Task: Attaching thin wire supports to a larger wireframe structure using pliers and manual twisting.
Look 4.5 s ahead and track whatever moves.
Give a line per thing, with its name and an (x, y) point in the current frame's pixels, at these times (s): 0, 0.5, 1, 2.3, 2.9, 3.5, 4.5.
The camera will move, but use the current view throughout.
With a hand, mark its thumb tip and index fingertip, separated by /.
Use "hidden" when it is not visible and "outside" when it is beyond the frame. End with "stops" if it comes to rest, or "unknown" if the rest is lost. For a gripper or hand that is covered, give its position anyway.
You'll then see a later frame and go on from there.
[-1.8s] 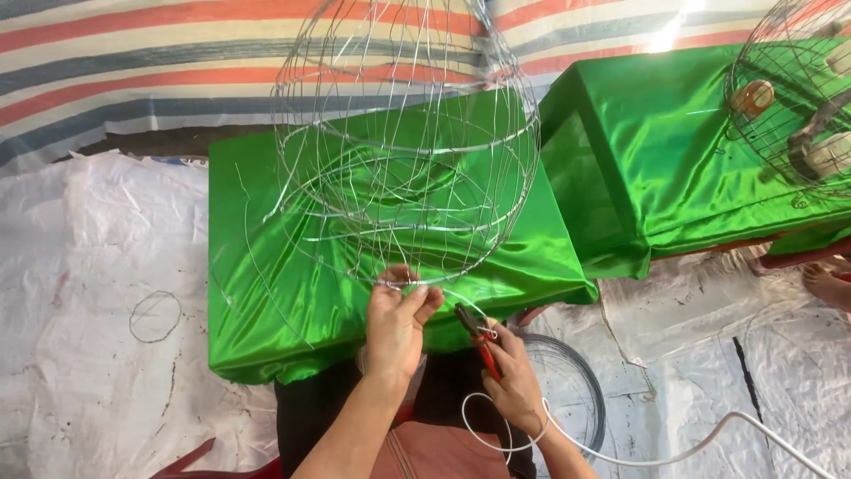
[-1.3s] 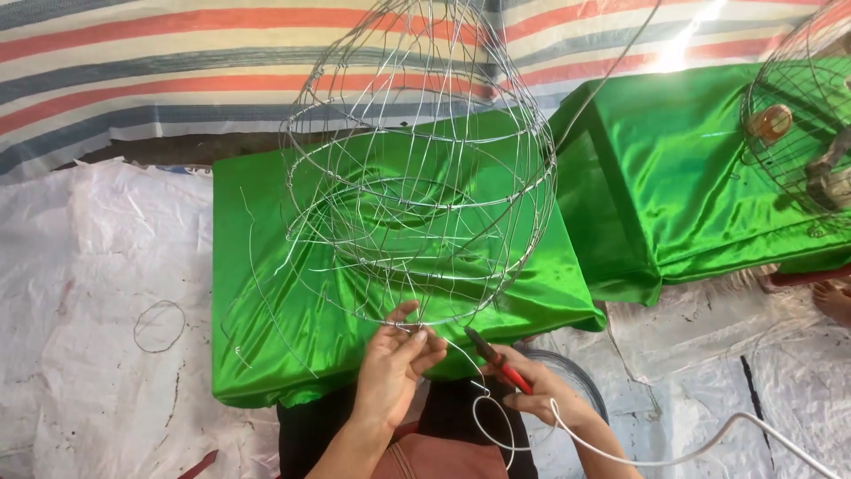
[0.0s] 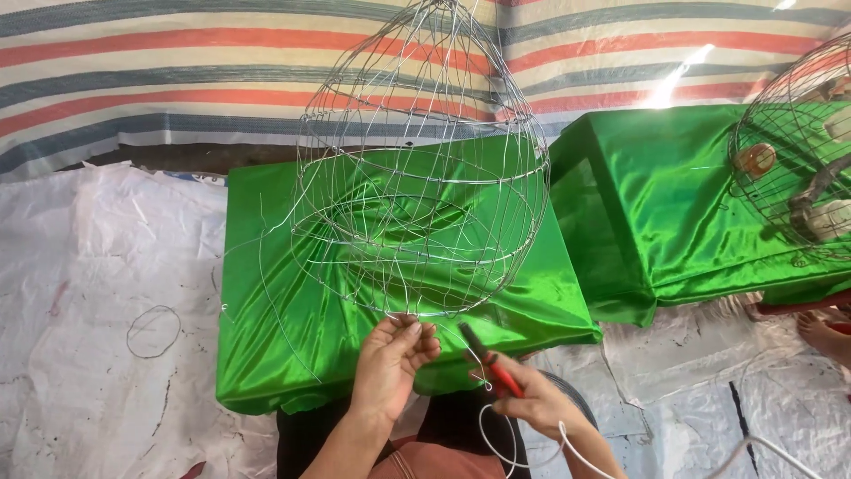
dome-shaped wire frame: (423, 166) (425, 173) (427, 177) (424, 185) (430, 190) (428, 189) (440, 185)
red-handled pliers: (488, 363) (467, 358) (461, 356) (456, 369) (460, 373) (470, 381) (462, 382)
left hand: (418, 330)/(417, 322) (430, 337)/(424, 331) (429, 344)/(425, 336) (443, 359)/(441, 361) (439, 372)/(448, 366) (450, 362)/(455, 331) (450, 356)/(458, 340)
right hand: (495, 413)/(469, 360) (486, 412)/(453, 381) (505, 401)/(470, 389) (498, 405)/(471, 399) (507, 404)/(479, 399) (497, 418)/(477, 376) (490, 406)/(466, 376)

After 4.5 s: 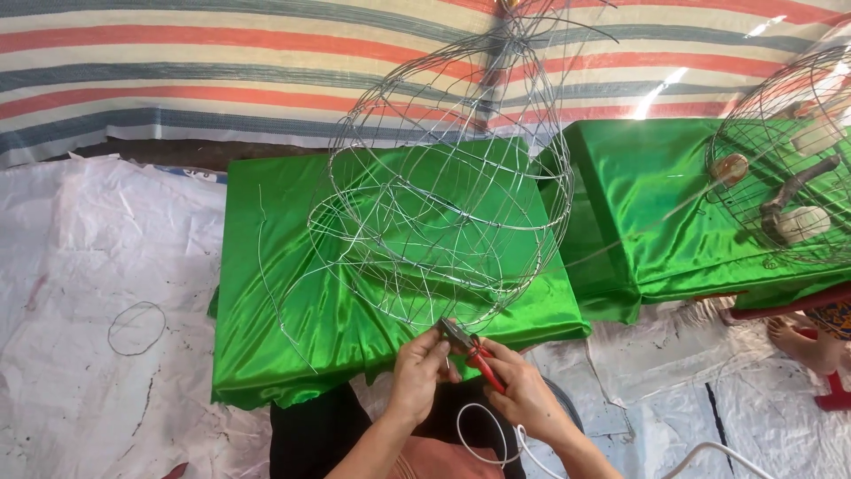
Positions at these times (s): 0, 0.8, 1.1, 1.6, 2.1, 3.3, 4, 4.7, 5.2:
dome-shaped wire frame: (445, 180) (432, 168) (431, 179) (427, 202) (429, 213) (433, 219) stops
red-handled pliers: (475, 354) (525, 305) (535, 348) stops
left hand: (451, 344)/(459, 329) (437, 317)/(450, 312) (430, 314)/(448, 318) (431, 316)/(446, 332) (454, 385)/(419, 335) (449, 375)/(445, 340) (403, 391)/(390, 360) (407, 387)/(395, 356) (413, 390)/(407, 360)
right hand: (490, 392)/(467, 364) (515, 327)/(529, 322) (514, 319)/(512, 308) (467, 295)/(451, 299) (460, 310)/(445, 315) (446, 331)/(445, 327) (449, 335)/(448, 336) (443, 337)/(443, 334) (449, 340)/(449, 333)

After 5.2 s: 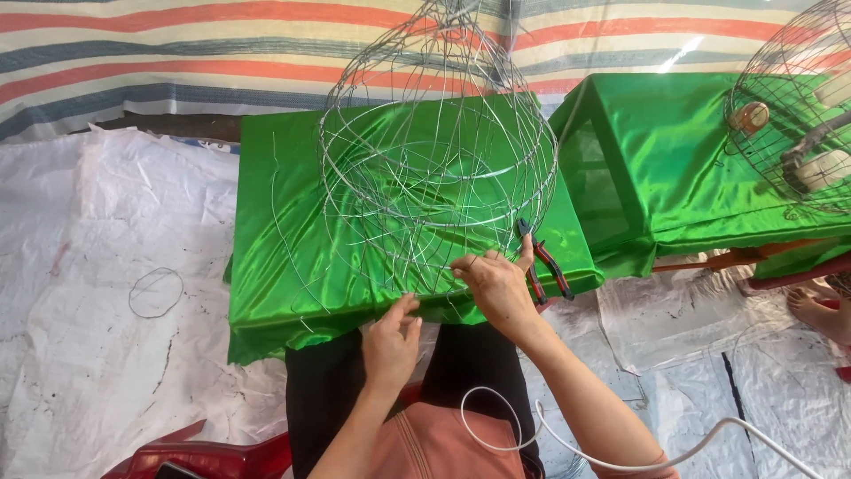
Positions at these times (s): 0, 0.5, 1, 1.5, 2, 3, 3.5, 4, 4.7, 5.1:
dome-shaped wire frame: (437, 154) (440, 157) (441, 162) (443, 157) (444, 160) (449, 165) (449, 166) (455, 169) (448, 162) (446, 163)
left hand: (421, 324)/(415, 295) (459, 291)/(445, 278) (449, 261)/(430, 238) (438, 247)/(431, 234) (475, 283)/(467, 267) (480, 284)/(478, 277) (471, 285)/(472, 260) (487, 294)/(488, 249) (474, 283)/(473, 234) (468, 278)/(477, 257)
right hand: (457, 271)/(457, 265) (459, 276)/(463, 274) (456, 278)/(466, 285) (455, 279)/(461, 283) (468, 293)/(463, 285) (594, 76)/(594, 49) (545, 238)/(533, 228) (477, 236)/(475, 245) (484, 265)/(489, 251) (475, 267)/(486, 272)

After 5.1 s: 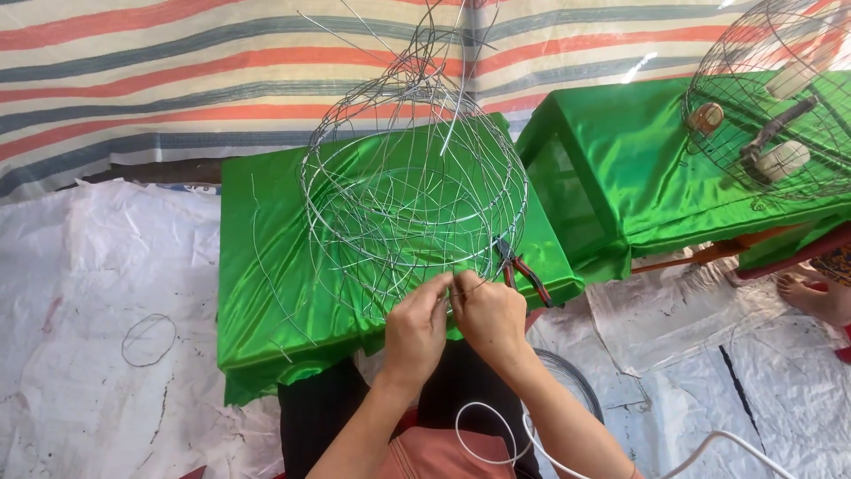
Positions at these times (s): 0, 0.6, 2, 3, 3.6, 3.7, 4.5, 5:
left hand: (444, 299)/(451, 277) (443, 290)/(449, 280) (429, 265)/(419, 272) (423, 272)/(409, 271) (422, 274)/(419, 261) (426, 274)/(422, 261) (415, 265)/(418, 264) (414, 271)/(419, 277)
right hand: (452, 287)/(465, 291) (473, 340)/(485, 350) (441, 264)/(433, 256) (422, 261)/(422, 261) (442, 313)/(432, 294) (414, 338)/(412, 312) (487, 332)/(474, 364) (494, 195)/(471, 201)

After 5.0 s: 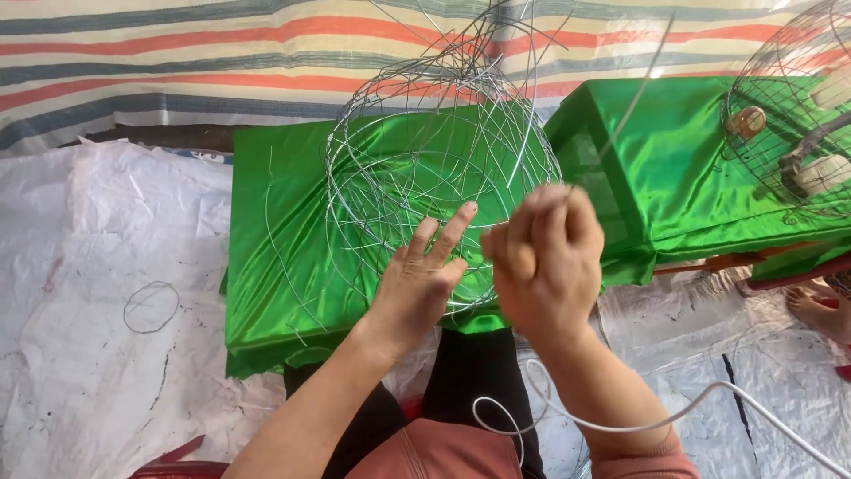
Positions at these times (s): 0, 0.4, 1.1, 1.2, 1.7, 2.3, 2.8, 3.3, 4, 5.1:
dome-shaped wire frame: (443, 173) (442, 163) (454, 164) (455, 161) (447, 168) (437, 168) (439, 167) (436, 169) (437, 173) (450, 170)
red-handled pliers: hidden hidden (531, 259) (535, 260) (570, 322) (525, 254) (522, 254) (514, 254) (525, 258) (547, 254)
left hand: (443, 268)/(449, 275) (474, 269)/(458, 256) (470, 242)/(465, 243) (463, 246)/(472, 241) (477, 245)/(469, 243) (483, 251)/(465, 257) (483, 255)/(468, 259) (480, 260)/(465, 264) (484, 256)/(467, 253) (463, 314)/(458, 292)
right hand: (558, 201)/(531, 206) (518, 184)/(491, 141) (527, 282)/(539, 280) (536, 276)/(546, 275) (568, 356)/(563, 331) (543, 251)/(535, 238) (554, 246)/(541, 218) (548, 241)/(546, 235) (554, 257)/(542, 238) (511, 282)/(506, 278)

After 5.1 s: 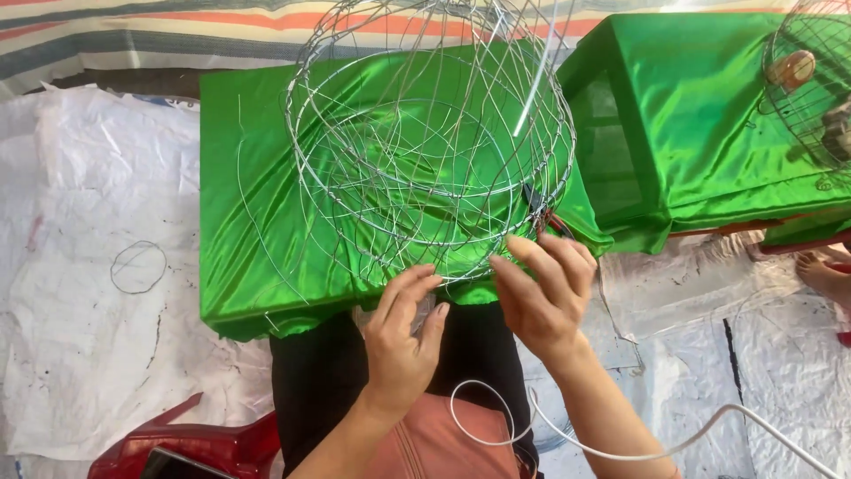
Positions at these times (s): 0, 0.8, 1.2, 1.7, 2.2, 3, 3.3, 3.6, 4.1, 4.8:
dome-shaped wire frame: (431, 133) (425, 138) (419, 141) (416, 142) (415, 144) stops
left hand: (443, 303)/(438, 278) (446, 299)/(438, 276) (411, 269)/(398, 261) (402, 265)/(402, 266) (413, 285)/(415, 274) (395, 278)/(398, 280) (408, 285)/(408, 275) (405, 290)/(408, 276) (413, 287)/(408, 270) (418, 302)/(396, 266)
right hand: (499, 269)/(493, 263) (474, 229)/(456, 240) (461, 239)/(445, 249) (456, 238)/(438, 247) (450, 241)/(434, 251) (448, 243)/(433, 253) (444, 243)/(431, 252) (448, 244)/(430, 251) (447, 247)/(425, 252) (438, 242)/(421, 252)

